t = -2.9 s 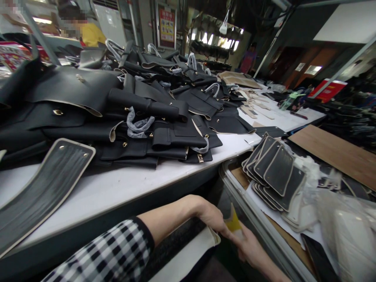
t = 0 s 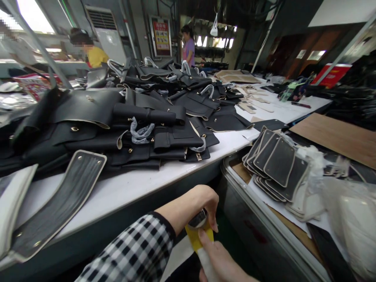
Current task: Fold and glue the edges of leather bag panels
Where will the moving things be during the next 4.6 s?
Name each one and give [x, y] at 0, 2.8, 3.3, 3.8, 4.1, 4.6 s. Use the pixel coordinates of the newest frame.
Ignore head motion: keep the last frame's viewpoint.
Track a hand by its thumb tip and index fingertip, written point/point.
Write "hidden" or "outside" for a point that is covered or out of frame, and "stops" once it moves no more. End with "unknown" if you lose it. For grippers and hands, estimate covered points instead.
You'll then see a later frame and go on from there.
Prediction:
black leather bag with white glue-striped panel: [180, 251] [178, 228] [180, 230] [179, 230] [180, 229] [184, 224]
yellow scraper with pale handle: [201, 241] hidden hidden [206, 194] [208, 200] [203, 192]
left hand: [210, 235]/[207, 222] [194, 210]/[194, 189] [191, 199]/[192, 190] [191, 197]/[193, 195] [192, 198]/[189, 190] [193, 200]/[193, 187]

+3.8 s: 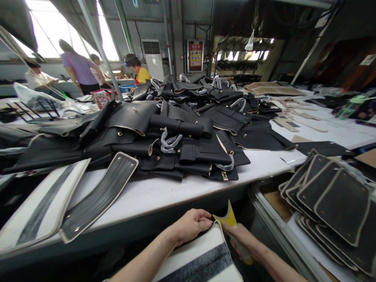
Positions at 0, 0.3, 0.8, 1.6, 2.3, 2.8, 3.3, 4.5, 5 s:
black leather bag with white glue-striped panel: [197, 264] [198, 262] [204, 257] [208, 261] [205, 269] [179, 274] [180, 273] outside hidden
yellow scraper with pale handle: [230, 223] [234, 233] [228, 222] [229, 227] [231, 237] [221, 230] hidden [139, 248] [120, 264]
left hand: [215, 226]/[215, 222] [215, 227]/[211, 213] [217, 231]/[216, 211] [216, 227]/[212, 230] [218, 227]/[212, 234] [204, 223]/[208, 222] [208, 230]/[210, 212] [113, 279]/[130, 276] unknown
right hand: [222, 221]/[226, 241] [227, 231]/[232, 236] [210, 207]/[220, 212] [209, 210]/[220, 215] [211, 215]/[218, 223] [212, 217]/[214, 223] unknown

